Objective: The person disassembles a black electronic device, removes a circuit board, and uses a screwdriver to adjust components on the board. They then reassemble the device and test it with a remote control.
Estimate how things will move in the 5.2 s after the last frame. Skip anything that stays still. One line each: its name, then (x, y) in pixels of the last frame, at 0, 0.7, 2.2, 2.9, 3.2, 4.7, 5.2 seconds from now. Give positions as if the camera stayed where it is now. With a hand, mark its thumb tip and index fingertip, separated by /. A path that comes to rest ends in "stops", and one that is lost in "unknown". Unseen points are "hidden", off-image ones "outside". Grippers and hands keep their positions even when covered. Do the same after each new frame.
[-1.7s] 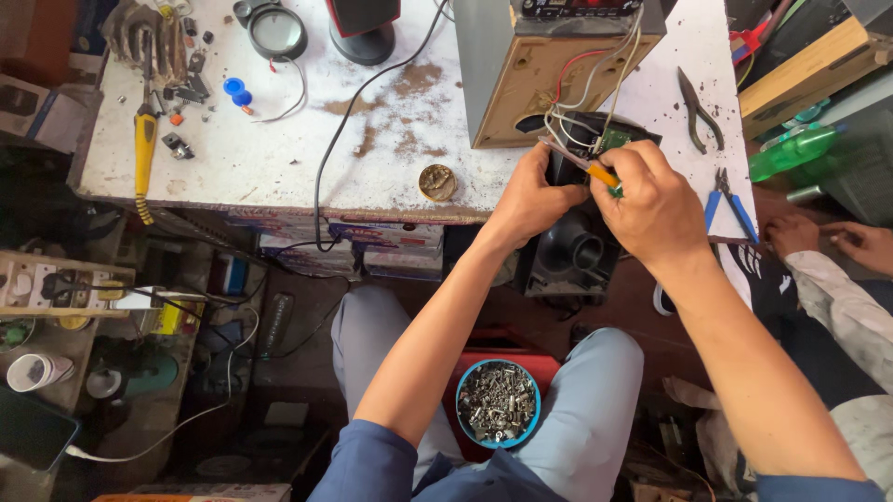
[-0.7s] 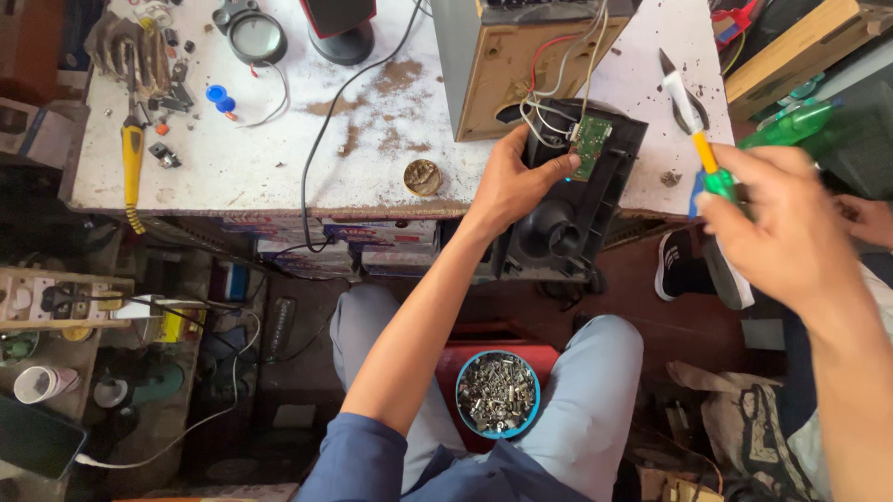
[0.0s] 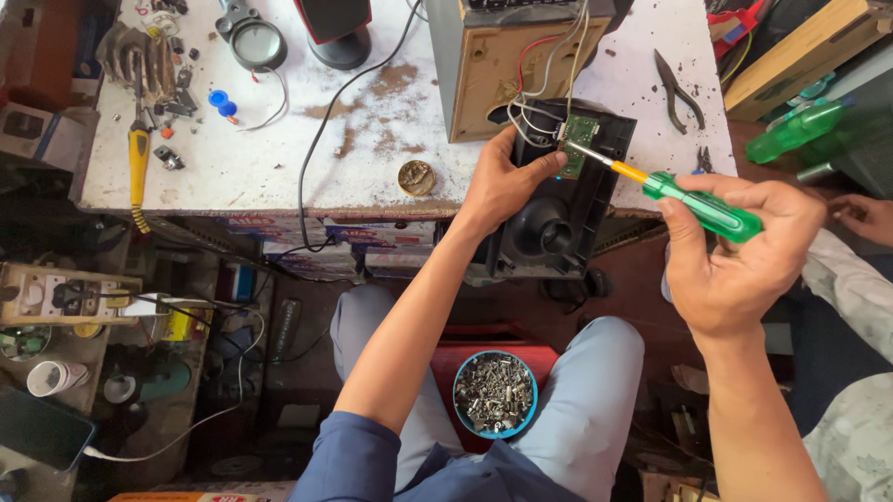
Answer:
green-handled screwdriver: (677, 195) (665, 172) (657, 171) (647, 168) (645, 171) (648, 175) (639, 159)
black speaker front panel with circuit board: (561, 195) (557, 195) (561, 202) (558, 202) (559, 199) (557, 203) (583, 200)
right hand: (673, 204)/(740, 201) (645, 183)/(724, 160) (648, 172)/(718, 188) (657, 184)/(712, 192) (674, 185)/(729, 195) (671, 176)/(729, 197) (622, 178)/(666, 165)

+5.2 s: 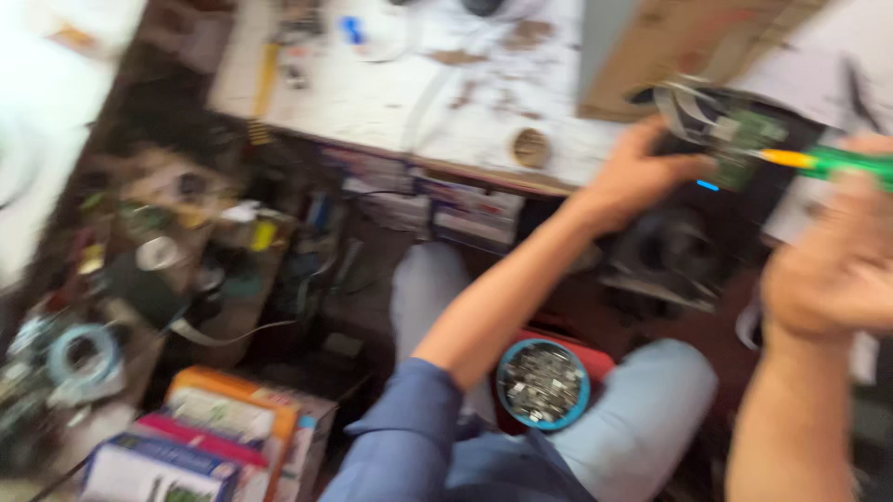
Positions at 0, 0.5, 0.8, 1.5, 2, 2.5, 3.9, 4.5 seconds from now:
green-handled screwdriver: (830, 163) (401, 117) (404, 92) (839, 219) (776, 210) (750, 205) (743, 206) (726, 197)
black speaker front panel with circuit board: (712, 202) (671, 222) (698, 225) (708, 208) (701, 204) (699, 197) stops
left hand: (712, 167)/(712, 137) (728, 180)/(735, 162) (692, 174)/(701, 154) (698, 178)/(709, 146) (696, 175)/(708, 138) stops
right hand: (801, 181)/(865, 177) (394, 116)/(409, 117) (410, 96)/(415, 98) (779, 188)/(781, 184) (744, 185)/(742, 187) (734, 192)/(746, 187) (727, 186)/(739, 190) (718, 189)/(738, 191)

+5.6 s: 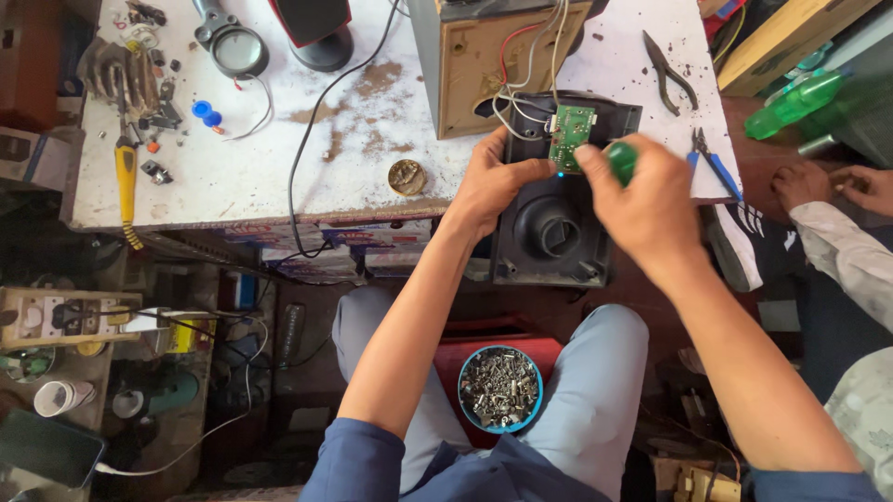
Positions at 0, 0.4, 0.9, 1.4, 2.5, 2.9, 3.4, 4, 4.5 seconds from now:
green-handled screwdriver: (619, 162) (736, 200) (687, 204) (684, 209) (641, 188) (650, 203) (648, 215) (606, 197) (652, 223)
left hand: (552, 169)/(550, 132) (548, 164)/(544, 131) (546, 162)/(542, 132) (547, 163)/(542, 131) (541, 170)/(536, 140) (537, 171)/(532, 135) (540, 173)/(532, 146) (536, 173)/(528, 146) (539, 173)/(534, 151)
right hand: (583, 154)/(611, 152) (725, 201)/(794, 191) (676, 205)/(724, 209) (666, 211)/(713, 203) (663, 214)/(677, 181) (651, 209)/(666, 175) (643, 217)/(660, 208) (633, 210)/(647, 215) (651, 214)/(657, 228)

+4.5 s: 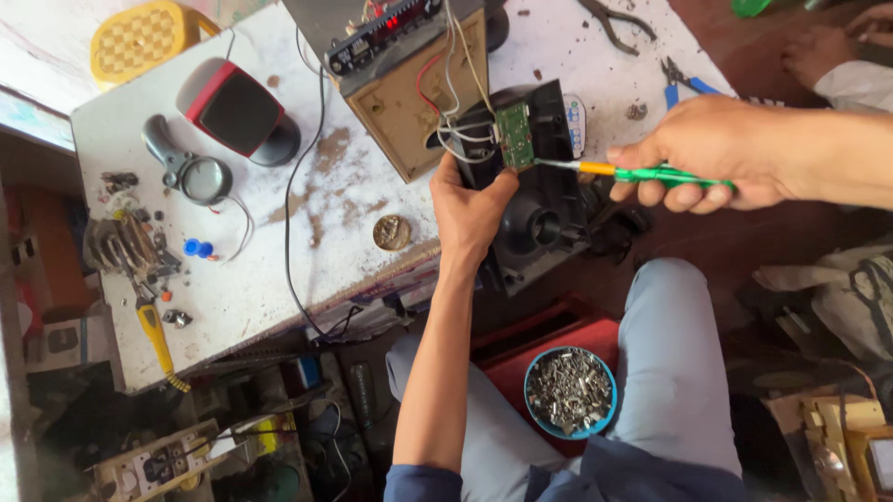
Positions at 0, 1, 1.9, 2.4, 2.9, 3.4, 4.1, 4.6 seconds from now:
green-handled screwdriver: (642, 174) (615, 175) (669, 49) (613, 66) stops
black speaker front panel with circuit board: (532, 184) (532, 182) (552, 209) (528, 232) (532, 217) (497, 148) (472, 118) (481, 108)
left hand: (510, 166)/(497, 146) (508, 168)/(496, 150) (521, 189)/(517, 159) (488, 166)/(497, 153) (507, 144)/(525, 155) (407, 150)/(451, 159) (431, 153)/(411, 119) (437, 131)/(414, 100)
right hand: (638, 164)/(652, 175) (629, 189)/(641, 168) (669, 60)/(669, 47) (659, 102)/(605, 110) (567, 257)/(527, 166) (463, 226)/(565, 96) (577, 81)/(557, 65) (505, 45)/(497, 39)

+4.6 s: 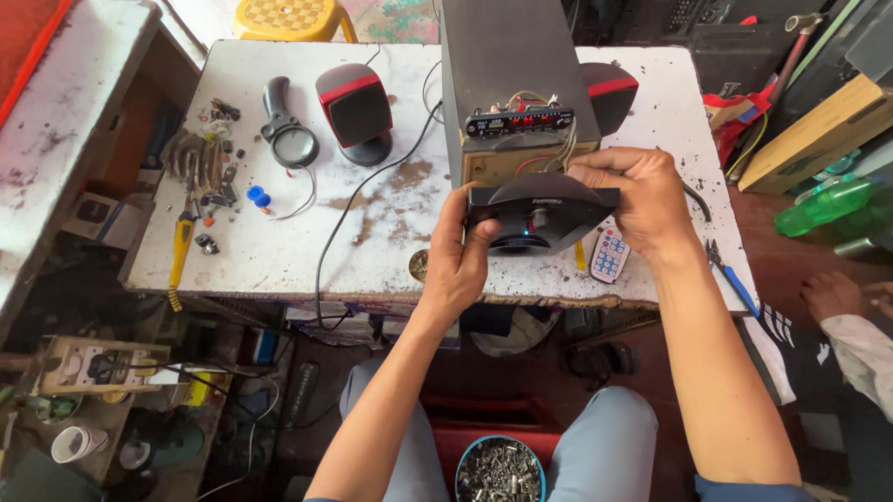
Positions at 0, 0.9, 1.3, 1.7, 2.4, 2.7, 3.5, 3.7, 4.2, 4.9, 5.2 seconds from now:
black speaker front panel with circuit board: (539, 213) (528, 212) (529, 212) (531, 196) (527, 190) (527, 193) (526, 189) (523, 186) (526, 183) (537, 212) (532, 213)
left hand: (495, 218)/(487, 186) (481, 212)/(477, 184) (487, 206)/(469, 176) (493, 199)/(467, 170) (488, 197)/(446, 148) (479, 219)/(446, 154) (468, 216)/(445, 161) (474, 210)/(439, 161) (484, 206)/(424, 156) (503, 254)/(450, 192) (495, 247)/(440, 197)
right hand: (578, 172)/(573, 165) (559, 156)/(562, 161) (563, 155)/(588, 168) (598, 192)/(583, 167) (571, 205)/(590, 159) (564, 206)/(586, 163) (540, 223)/(559, 173) (554, 208)/(565, 158) (557, 207)/(585, 156) (550, 241)/(565, 206) (559, 257)/(567, 217)

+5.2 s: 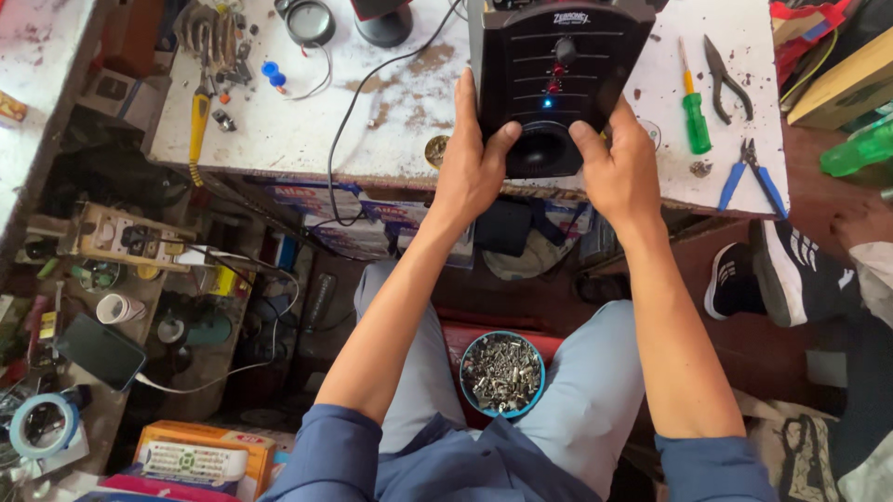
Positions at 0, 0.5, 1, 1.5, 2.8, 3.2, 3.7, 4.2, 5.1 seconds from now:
black speaker front panel with circuit board: (555, 86) (572, 107) (571, 99) (558, 95) outside outside outside outside (555, 93)
grey wooden speaker cabinet: (558, 7) (558, 7) (558, 7) (558, 7) outside outside outside outside outside
left hand: (513, 127)/(461, 69) (520, 154)/(478, 102) (512, 140)/(473, 83) (499, 136)/(461, 79) outside outside outside outside (506, 133)/(471, 61)
right hand: (579, 133)/(592, 90) (588, 139)/(595, 113) (574, 136)/(590, 113) (568, 140)/(586, 109) outside outside outside outside (558, 138)/(570, 106)

